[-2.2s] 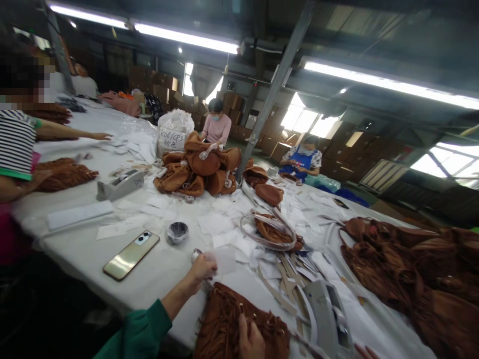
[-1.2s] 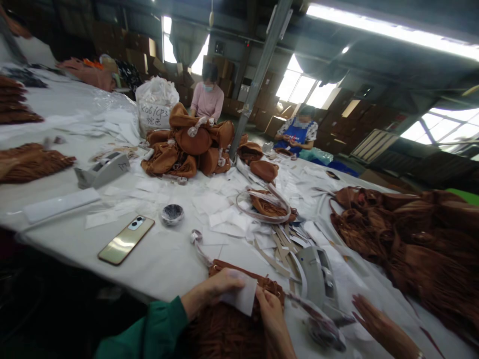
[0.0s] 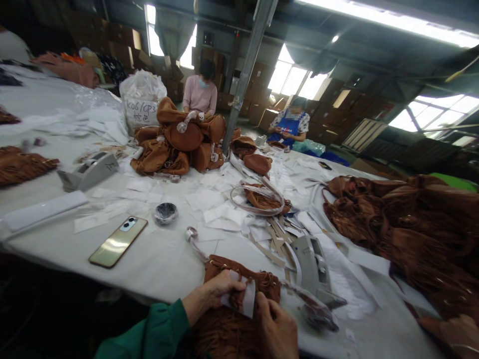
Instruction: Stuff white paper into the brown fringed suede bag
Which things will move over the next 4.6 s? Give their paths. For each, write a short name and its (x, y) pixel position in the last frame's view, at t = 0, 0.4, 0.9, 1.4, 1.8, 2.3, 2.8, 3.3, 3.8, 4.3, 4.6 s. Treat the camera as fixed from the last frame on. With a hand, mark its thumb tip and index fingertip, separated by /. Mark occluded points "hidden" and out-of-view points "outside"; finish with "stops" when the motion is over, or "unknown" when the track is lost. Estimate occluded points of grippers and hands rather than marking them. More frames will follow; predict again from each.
white wrapping paper: (245, 297) (247, 291) (240, 298) (240, 295) (241, 290) (239, 285) (240, 298) (239, 302) (234, 292) (239, 295) (240, 296)
left hand: (248, 289)/(249, 283) (249, 287)/(248, 290) (247, 287)/(246, 289) (248, 287)/(245, 284) (247, 289)/(243, 288) (245, 281)/(238, 289) unknown
right hand: (264, 295)/(260, 302) (250, 293)/(248, 294) (251, 291)/(249, 291) (251, 289)/(249, 291) (249, 294)/(246, 297) (245, 297)/(240, 293) (247, 285)/(242, 290) (240, 279)/(237, 292) (242, 279)/(238, 289) (239, 282)/(239, 293) (242, 282)/(240, 295)

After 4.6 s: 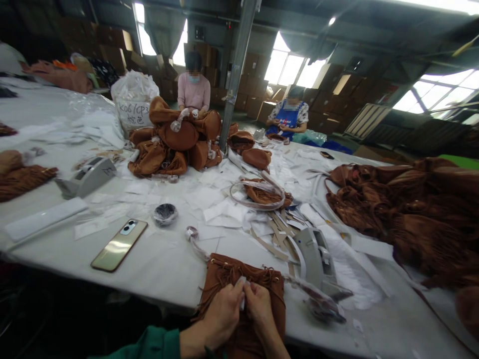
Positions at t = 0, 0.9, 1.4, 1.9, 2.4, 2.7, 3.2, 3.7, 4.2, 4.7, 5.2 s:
white wrapping paper: (242, 293) (241, 293) (241, 298) (243, 299) (242, 302) (243, 301) (244, 301) (241, 303) (242, 297) (236, 299) (239, 301)
piece of clear tape: hidden hidden hidden hidden (346, 299) (336, 284) (349, 298) (363, 333) (247, 299) (238, 293) (239, 296)
left hand: (241, 293)/(245, 281) (239, 298)/(248, 288) (243, 287)/(242, 292) (246, 291)/(242, 301) (246, 296)/(242, 306) (246, 296)/(242, 306) (248, 296)/(242, 308) (247, 295)/(242, 306) stops
right hand: (243, 279)/(242, 292) (250, 279)/(246, 296) (248, 282)/(244, 292) (264, 288)/(257, 298) (356, 287)/(347, 293) (344, 283)/(339, 287) (361, 304)/(355, 304) (375, 339)/(369, 347) (252, 297)/(251, 307) (241, 286)/(247, 304) (242, 288)/(249, 310)

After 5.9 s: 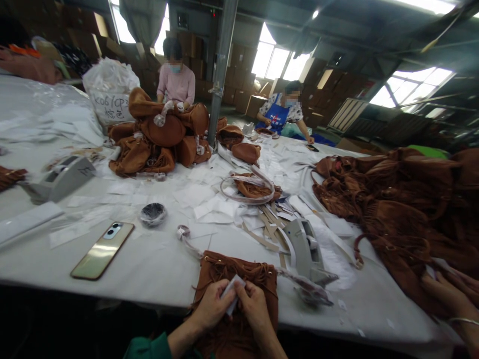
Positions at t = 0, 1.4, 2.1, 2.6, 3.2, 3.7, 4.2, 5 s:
piece of clear tape: hidden hidden hidden (331, 271) (341, 279) (352, 314) (237, 302) (231, 293)
left hand: (238, 287)/(236, 297) (233, 295)/(232, 298) (240, 297)/(236, 303) (241, 298)/(237, 302) (241, 298)/(237, 303) (239, 298)/(235, 302) (238, 299)/(235, 301) (232, 297)/(232, 300)
right hand: (237, 281)/(237, 293) (238, 282)/(236, 292) (262, 291)/(259, 285) (336, 263)/(331, 272) (349, 277)/(344, 283) (362, 314)/(357, 320) (242, 301)/(240, 309) (234, 292)/(235, 298)

